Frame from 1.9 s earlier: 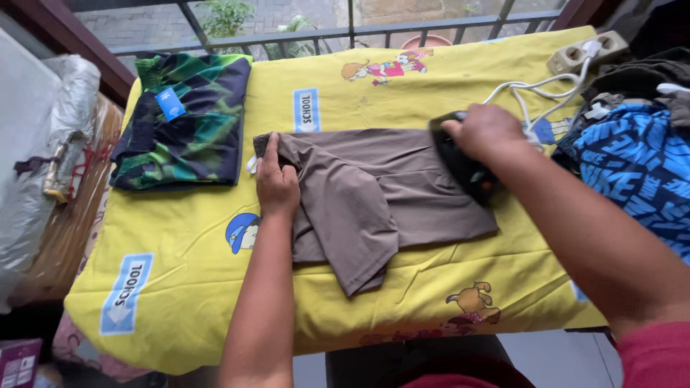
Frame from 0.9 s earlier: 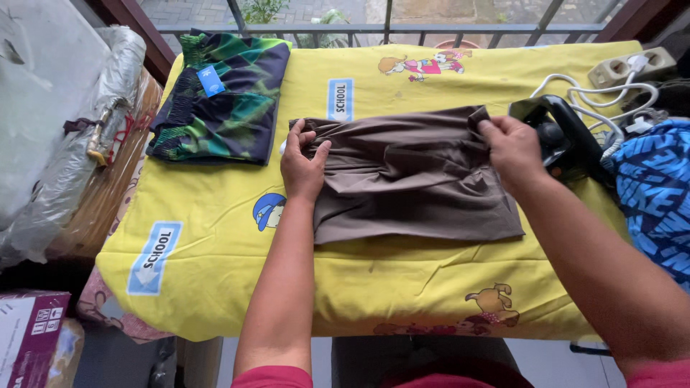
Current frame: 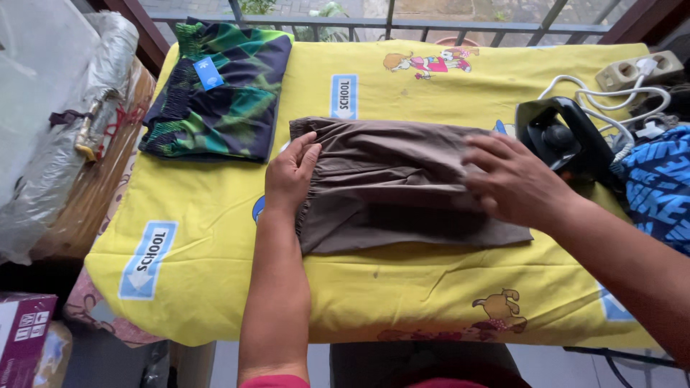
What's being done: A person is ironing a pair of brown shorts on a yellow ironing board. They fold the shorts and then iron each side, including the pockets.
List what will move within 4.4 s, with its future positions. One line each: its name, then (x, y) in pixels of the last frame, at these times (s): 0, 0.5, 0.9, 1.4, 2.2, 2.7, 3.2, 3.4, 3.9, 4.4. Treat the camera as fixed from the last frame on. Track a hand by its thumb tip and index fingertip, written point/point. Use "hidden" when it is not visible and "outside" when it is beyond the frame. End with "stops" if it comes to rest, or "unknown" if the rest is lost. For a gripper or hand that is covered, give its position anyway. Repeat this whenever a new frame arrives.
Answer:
brown shorts: (404, 183) (409, 187) (401, 185) (400, 185) (411, 125) (410, 149) (413, 185) (414, 189) (406, 179) (405, 171)
left hand: (317, 146)/(315, 133) (350, 182)/(334, 140) (358, 192)/(336, 140) (346, 162)/(333, 137) (305, 74)/(316, 62) (314, 178)/(324, 170) (307, 232)/(318, 210) (298, 153)/(279, 191) (310, 129)/(304, 120) (307, 126)/(289, 110)
right hand: (479, 194)/(469, 187) (512, 197)/(506, 191) (439, 187)/(460, 152) (437, 137)/(446, 118) (517, 80)/(500, 66) (498, 181)/(486, 174) (506, 232)/(504, 226) (507, 162)/(499, 172) (481, 134)/(470, 121) (439, 171)/(452, 135)

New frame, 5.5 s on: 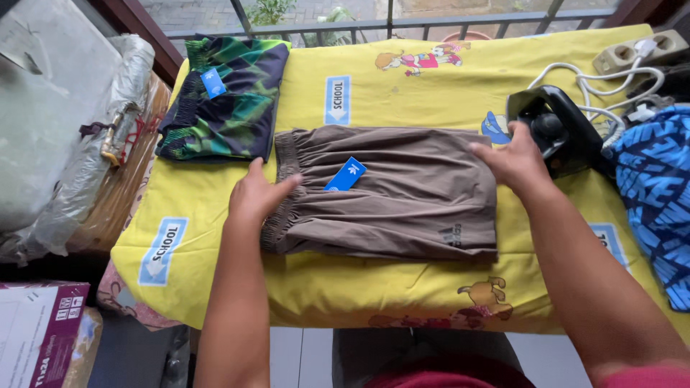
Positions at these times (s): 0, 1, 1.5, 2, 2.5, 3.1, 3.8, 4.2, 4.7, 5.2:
black iron: (553, 129) (553, 129) (553, 129) (530, 123) (427, 148) (466, 147) (461, 222) (400, 217) (333, 226) (297, 230)
left hand: (298, 179)/(260, 162) (377, 212)/(346, 153) (405, 250)/(390, 180) (445, 226)/(402, 167) (440, 233)/(395, 172) (441, 233)/(397, 173) (395, 220)/(359, 173) (376, 238)/(329, 190) (304, 216)/(283, 189) (245, 222)/(208, 204)
right hand: (471, 151)/(510, 127) (406, 176)/(429, 140) (422, 197)/(436, 155) (528, 94)/(545, 83) (417, 128)/(432, 112) (461, 121)/(487, 109) (454, 212)/(465, 182) (400, 211)/(399, 179) (349, 220)/(342, 190) (314, 221)/(305, 195)

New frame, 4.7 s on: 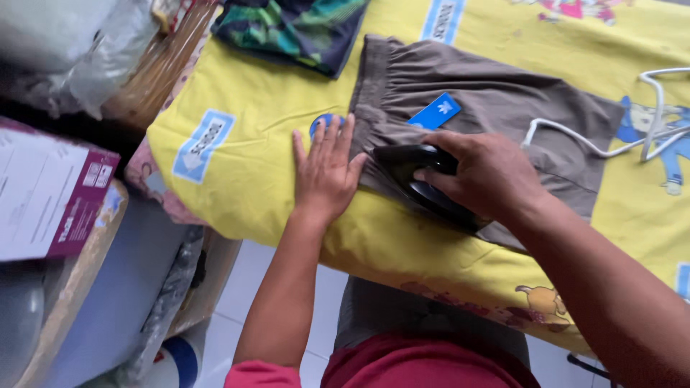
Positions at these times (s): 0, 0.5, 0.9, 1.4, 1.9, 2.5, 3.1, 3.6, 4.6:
black iron: (431, 181) (391, 173) (410, 178) (529, 172) (503, 100) (413, 72) (472, 79) (589, 118) (613, 205)
left hand: (367, 155)/(352, 116) (307, 143)/(271, 109) (380, 179)/(347, 118) (462, 152)/(427, 95) (481, 174)/(431, 106) (481, 176)/(424, 102) (482, 170)/(422, 109) (480, 176)/(427, 117) (553, 270)/(545, 241)
right hand: (426, 175)/(426, 138) (383, 164)/(380, 131) (390, 167)/(401, 149) (517, 145)/(550, 129) (491, 94)/(508, 64) (398, 77)/(411, 45) (449, 69)/(475, 45) (575, 89)/(609, 83) (611, 162)/(647, 167)

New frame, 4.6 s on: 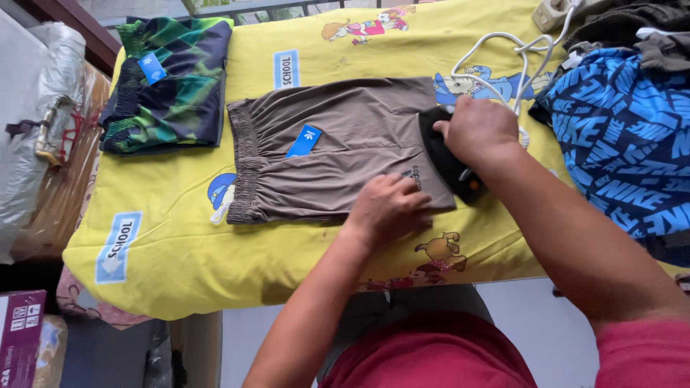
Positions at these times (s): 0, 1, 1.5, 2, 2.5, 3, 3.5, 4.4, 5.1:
brown shorts: (336, 151) (338, 144) (337, 146) (332, 143) (325, 140) (331, 145) (336, 148) stops
black iron: (453, 153) (407, 144) (398, 162) (392, 180) (347, 181) (344, 182) (311, 203) (411, 150) (412, 121)
left hand: (437, 220)/(422, 201) (374, 190)/(343, 151) (309, 152)/(302, 129) (250, 219)/(229, 195) (238, 215)/(223, 185) (217, 191)/(209, 172) (194, 186)/(191, 168) (388, 208)/(367, 167) (391, 217)/(366, 163)
right hand: (440, 123)/(467, 117) (391, 130)/(410, 115) (379, 158)/(392, 141) (380, 179)/(385, 164) (327, 182)/(331, 163) (329, 184)/(332, 167) (293, 206)/(305, 184) (395, 126)/(422, 117) (392, 94)/(421, 87)

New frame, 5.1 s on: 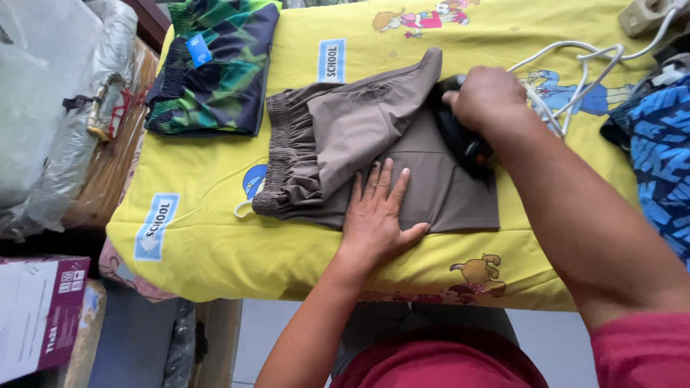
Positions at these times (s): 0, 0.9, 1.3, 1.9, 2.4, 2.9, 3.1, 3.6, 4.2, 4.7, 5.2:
brown shorts: (379, 151) (382, 154) (387, 154) (381, 165) (379, 163) (389, 171) (389, 169) (380, 164) stops
black iron: (461, 127) (449, 124) (442, 119) (436, 124) (398, 125) (354, 114) (355, 107) (340, 117) (331, 112) (453, 109) (471, 114)
left hand: (427, 229)/(407, 170) (353, 109)/(328, 76) (316, 92)/(321, 92) (366, 136)/(353, 134) (377, 189)/(365, 140) (298, 81)/(302, 63) (292, 102)/(293, 103) (286, 131)/(281, 114) (291, 137)/(295, 101) (312, 119)/(311, 109) (378, 123)/(355, 95)
right hand: (443, 97)/(475, 91) (428, 108)/(449, 92) (428, 100)/(445, 87) (420, 108)/(436, 91) (382, 117)/(392, 96) (337, 104)/(349, 91) (335, 104)/(349, 90) (323, 115)/(333, 96) (309, 100)/(324, 84) (435, 85)/(460, 79) (458, 88)/(486, 80)

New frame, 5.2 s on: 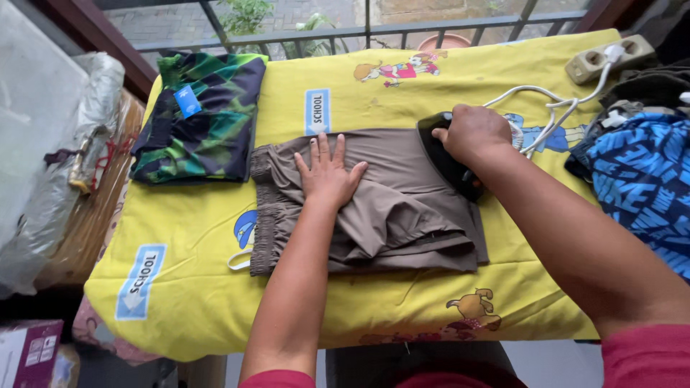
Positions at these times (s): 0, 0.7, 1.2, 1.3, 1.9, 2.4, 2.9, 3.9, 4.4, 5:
brown shorts: (369, 202) (368, 203) (367, 202) (364, 201) (363, 202) (367, 202) (377, 201) (367, 188) (376, 151) (374, 170)
black iron: (451, 154) (513, 100) (516, 114) stops
left hand: (365, 165)/(341, 139) (326, 221)/(333, 189) (364, 170)/(362, 167) (360, 168)/(354, 157) (393, 243)/(379, 201) (355, 275)/(357, 256) (284, 214)/(295, 196) (276, 166)/(267, 152) (308, 155)/(299, 123) (300, 191)/(314, 180)
right hand: (437, 131)/(461, 124) (534, 98)/(541, 103) (362, 243)/(376, 185) (381, 191)/(375, 185) (367, 186)/(368, 159) (357, 158)/(358, 127) (417, 128)/(419, 126) (408, 143)/(424, 109) (422, 122)/(424, 109) (449, 188)/(437, 186)

